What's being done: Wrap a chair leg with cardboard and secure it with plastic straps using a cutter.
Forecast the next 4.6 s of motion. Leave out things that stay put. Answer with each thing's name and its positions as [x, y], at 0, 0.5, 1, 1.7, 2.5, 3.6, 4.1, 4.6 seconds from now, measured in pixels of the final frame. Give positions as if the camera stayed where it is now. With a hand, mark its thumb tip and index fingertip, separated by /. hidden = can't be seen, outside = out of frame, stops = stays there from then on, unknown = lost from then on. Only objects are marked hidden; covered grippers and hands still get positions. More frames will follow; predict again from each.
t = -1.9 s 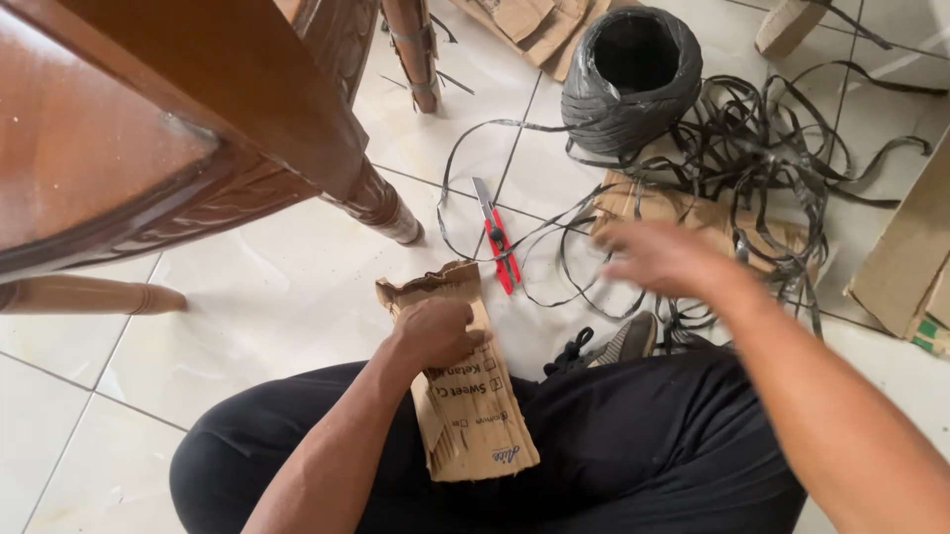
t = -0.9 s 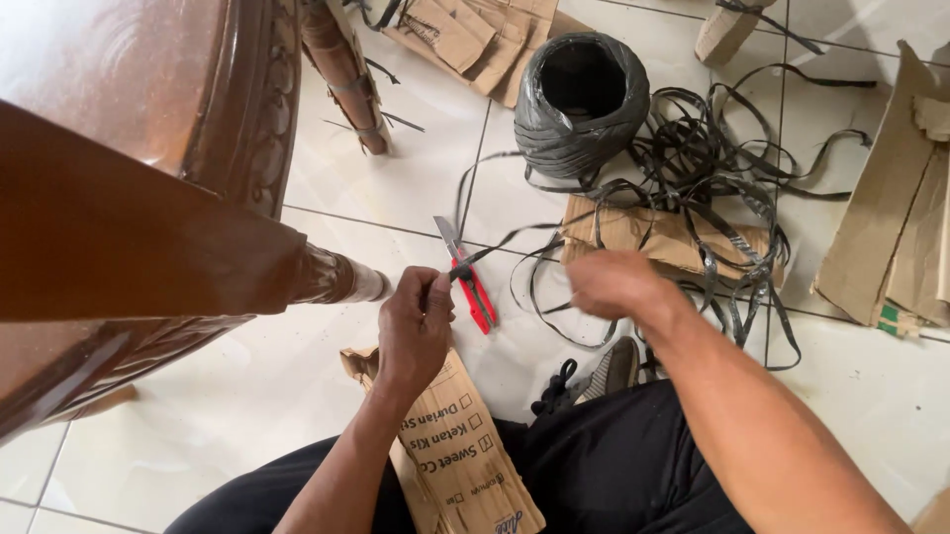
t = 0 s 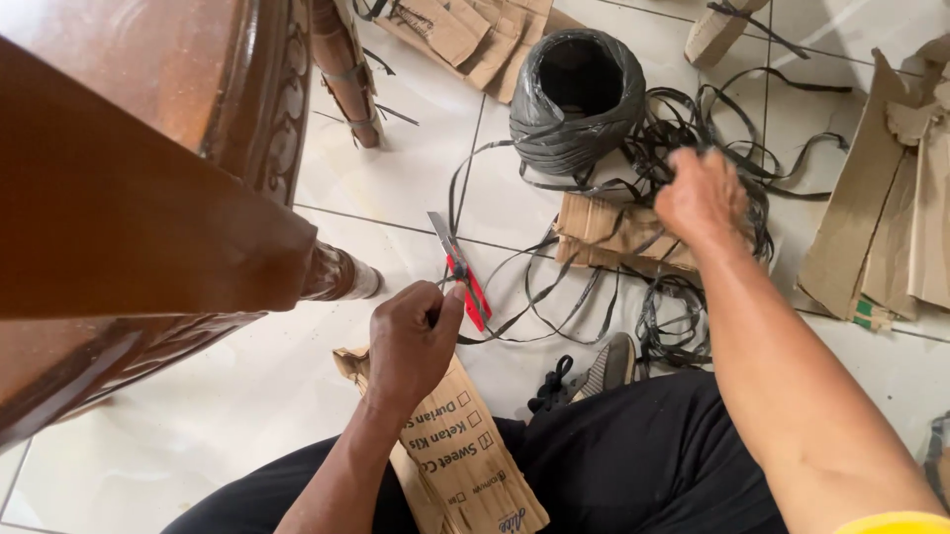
black plastic twine roll: [577, 101] [575, 100] [527, 97] stops
tangle of black plastic strap: [698, 171] [704, 173] [719, 173] [691, 184] [709, 206] [652, 184] [680, 193] [660, 259]
bunch of black strap lengths: [450, 282] [439, 322] [439, 303] [434, 305] [440, 320] [440, 320] [534, 279] [448, 278]
left hand: [457, 289]/[438, 329] [481, 315]/[455, 344] [480, 318]/[459, 342] [479, 322]/[457, 346] [579, 359]/[566, 343] [552, 362]/[548, 356] [532, 341]/[525, 318] [385, 359]/[397, 352]
right hand: [662, 201]/[663, 178] [619, 192]/[622, 150] [678, 128]/[659, 113] [816, 186]/[816, 186] [647, 353]/[619, 316] [694, 227]/[689, 238] [771, 224]/[761, 211] [546, 234]/[542, 233]

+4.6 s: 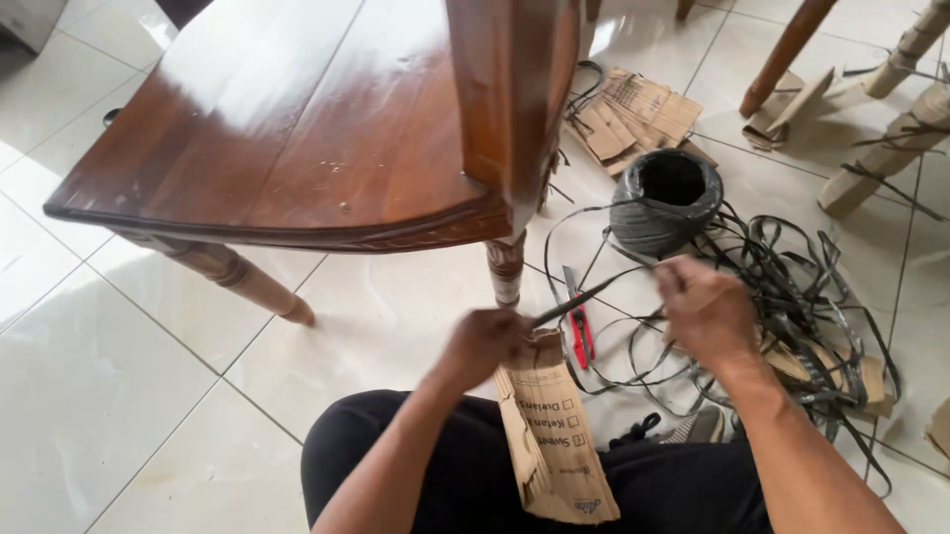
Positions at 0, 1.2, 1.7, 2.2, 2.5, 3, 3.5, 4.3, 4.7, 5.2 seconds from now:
bunch of black strap lengths: [572, 304] [533, 349] [536, 352] [538, 325] [633, 336] [675, 316] [668, 304] [581, 324] [581, 334] [582, 345]
left hand: [518, 330]/[527, 330] [516, 346]/[521, 354] [521, 342]/[528, 353] [503, 337]/[486, 308] [608, 351]/[640, 318] [573, 324]/[553, 362] [510, 300]/[494, 331] [560, 319]/[574, 324] [563, 317]/[579, 315] [570, 309]/[581, 347]
right hand: [661, 276]/[658, 279] [538, 368]/[531, 365] [540, 386]/[535, 387] [549, 389]/[548, 394] [596, 371]/[595, 377] [789, 295]/[793, 297] [876, 289]/[872, 292] [598, 327]/[586, 350] [572, 342]/[569, 350] [580, 320]/[578, 326]

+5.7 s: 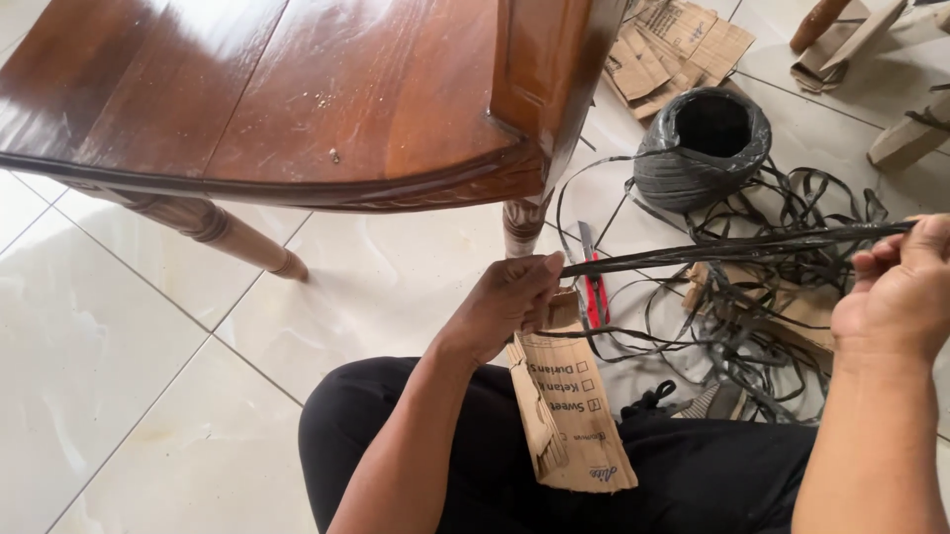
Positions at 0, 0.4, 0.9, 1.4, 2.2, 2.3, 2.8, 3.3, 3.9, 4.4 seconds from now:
bunch of black strap lengths: [727, 248] [631, 283] [594, 277] [562, 277] [604, 280] [649, 254] [729, 254] [555, 242] [538, 276] [462, 267]
left hand: [557, 256]/[535, 300] [580, 269]/[561, 300] [565, 261]/[571, 288] [544, 252]/[569, 266] [591, 262]/[610, 291] [596, 268]/[583, 307] [566, 273]/[539, 312] [532, 261]/[551, 288] [512, 279]/[538, 310] [419, 285]/[454, 306]
right hand: [936, 220]/[918, 225] [716, 236]/[737, 205] [618, 272]/[614, 282] [560, 308]/[555, 300] [626, 272]/[621, 270] [708, 231]/[705, 236] [919, 210]/[902, 231] [620, 306]/[598, 278] [546, 362]/[541, 357] [623, 250]/[615, 253]

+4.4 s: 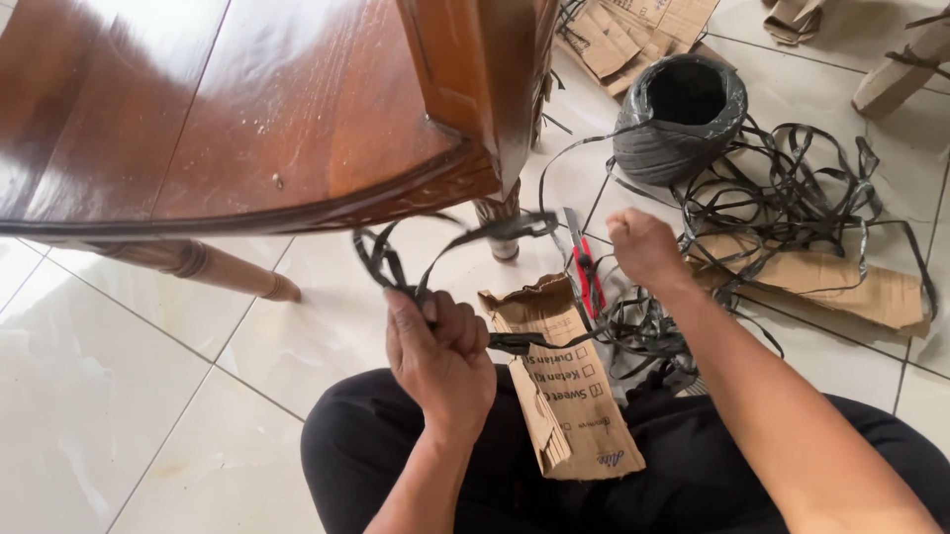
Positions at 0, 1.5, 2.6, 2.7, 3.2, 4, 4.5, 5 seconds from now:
red utility cutter: [585, 267] [648, 375] outside outside [752, 336] [708, 251] [723, 258] [646, 347]
bunch of black strap lengths: [430, 274] [439, 295] [548, 275] [572, 267] [563, 256] [592, 288] [562, 311] [456, 310]
left hand: [389, 298]/[427, 315] [429, 325]/[488, 368] [563, 297]/[580, 338] [572, 311]/[579, 318] [532, 267]/[506, 300] [537, 307]/[494, 367] [520, 316]/[475, 370] [438, 290]/[385, 350]
right hand: [605, 232]/[599, 236] [636, 387]/[656, 297] outside outside [750, 352]/[749, 261] [713, 269]/[696, 234] [738, 276]/[735, 213] [656, 337]/[623, 308]

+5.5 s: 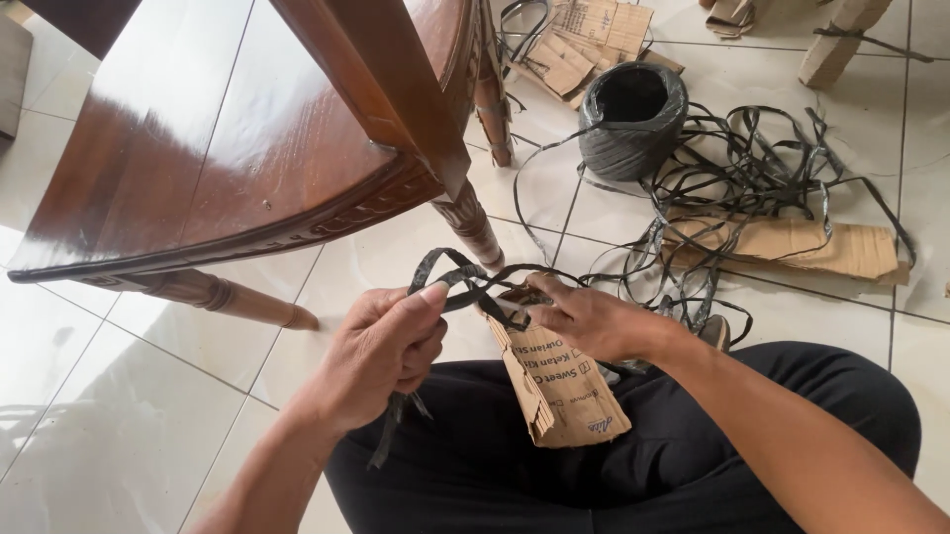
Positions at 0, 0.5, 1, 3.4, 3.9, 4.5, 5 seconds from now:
red utility cutter: [531, 298] [624, 246] [526, 365] hidden hidden hidden hidden
bunch of black strap lengths: [445, 289] [305, 287] [367, 310] [342, 315] [370, 343] stops
single black strap piece: hidden hidden hidden hidden [377, 365] [362, 317] [531, 255]
left hand: [434, 283]/[394, 341] [263, 313]/[299, 358] [311, 305]/[346, 313] [348, 330]/[354, 338] [325, 365]/[330, 370] [357, 310]/[363, 314] [517, 279]/[529, 275]
right hand: [542, 313]/[533, 283] [630, 252]/[628, 252] [527, 383]/[545, 370] [798, 304]/[785, 282] [582, 363]/[577, 340] [557, 313]/[553, 314] [538, 260]/[530, 265]

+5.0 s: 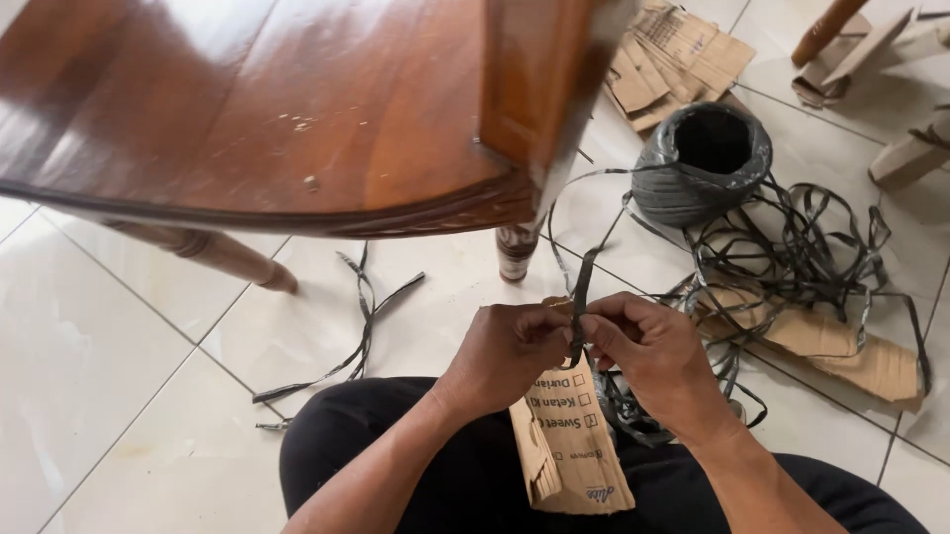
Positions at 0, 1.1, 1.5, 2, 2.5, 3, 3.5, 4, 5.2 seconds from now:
single black strap piece: [580, 304] [560, 308] [557, 317] [566, 305] [552, 334] [551, 321] [563, 320] [560, 321] [344, 289]
left hand: [565, 333]/[576, 329] [562, 328]/[557, 324] [564, 329]/[558, 331] [578, 355]/[571, 347] [558, 317]/[557, 324] [548, 307]/[545, 323] [553, 327]/[552, 325] [549, 325]/[551, 323] [295, 291]/[292, 308]
right hand: [594, 319]/[580, 319] [571, 332]/[565, 330] [569, 329]/[560, 331] [572, 320]/[562, 317] [552, 350]/[548, 352] [564, 344]/[555, 345] [572, 327]/[564, 323] [572, 324]/[563, 321] [886, 236]/[893, 253]

